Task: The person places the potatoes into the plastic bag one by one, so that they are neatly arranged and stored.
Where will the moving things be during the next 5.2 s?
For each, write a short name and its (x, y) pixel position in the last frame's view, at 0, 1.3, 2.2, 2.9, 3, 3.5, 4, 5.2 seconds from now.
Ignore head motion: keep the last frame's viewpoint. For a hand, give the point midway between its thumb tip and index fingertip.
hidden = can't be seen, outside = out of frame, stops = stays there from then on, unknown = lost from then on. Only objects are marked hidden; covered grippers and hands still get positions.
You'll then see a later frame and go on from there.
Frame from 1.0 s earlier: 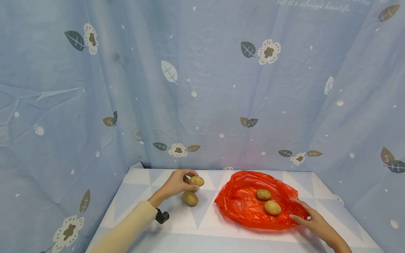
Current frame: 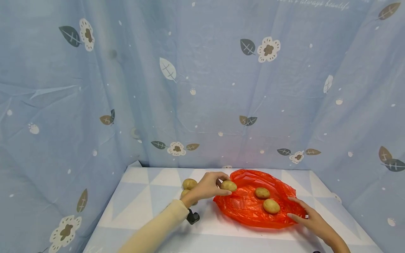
yellow potato: (229, 186) (250, 189) stops
left hand: (229, 189) (249, 192) (250, 191) (249, 191) (249, 190) (251, 188) (242, 182) (198, 185)

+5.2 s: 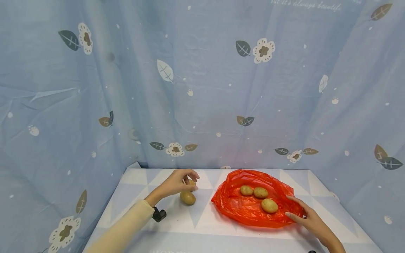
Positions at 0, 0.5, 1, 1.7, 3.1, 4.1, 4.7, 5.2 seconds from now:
yellow potato: (187, 198) (187, 198) (187, 198) (187, 199) (188, 197) (195, 190) (204, 188) (217, 188)
left hand: (196, 184) (185, 190) (183, 195) (184, 197) (188, 199) (195, 193) (204, 191) (218, 191)

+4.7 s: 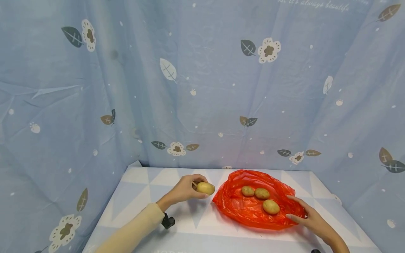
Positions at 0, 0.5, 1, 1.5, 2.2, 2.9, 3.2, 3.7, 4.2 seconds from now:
yellow potato: (206, 188) (219, 188) (230, 188) (239, 189) (252, 196) stops
left hand: (206, 191) (219, 191) (231, 191) (241, 192) (252, 199) (256, 200) (256, 200) (256, 200) (253, 194)

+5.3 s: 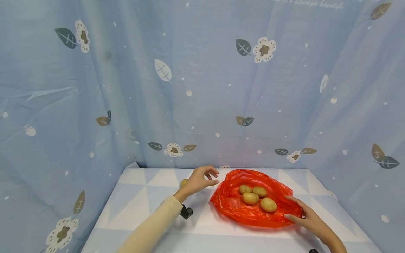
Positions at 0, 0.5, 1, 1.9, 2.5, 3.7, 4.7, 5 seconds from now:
yellow potato: (185, 183) (185, 183) (185, 183) (188, 185) (188, 185) (188, 185) (192, 181) (197, 181)
left hand: (217, 179) (199, 181) (187, 181) (184, 185) (188, 186) (189, 187) (193, 183) (198, 183)

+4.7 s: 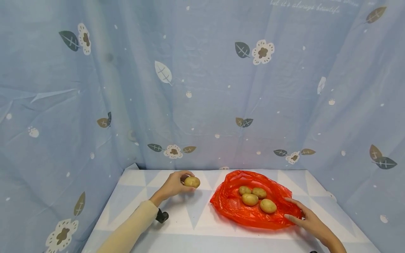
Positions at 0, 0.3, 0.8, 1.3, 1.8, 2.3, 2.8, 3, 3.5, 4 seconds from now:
yellow potato: (192, 182) (197, 182) (206, 183) (218, 187) (230, 193) (244, 202) (252, 203) (251, 204) (254, 206) (253, 207)
left hand: (192, 184) (198, 184) (208, 185) (219, 189) (232, 196) (245, 204) (254, 206) (254, 206) (255, 209) (256, 209)

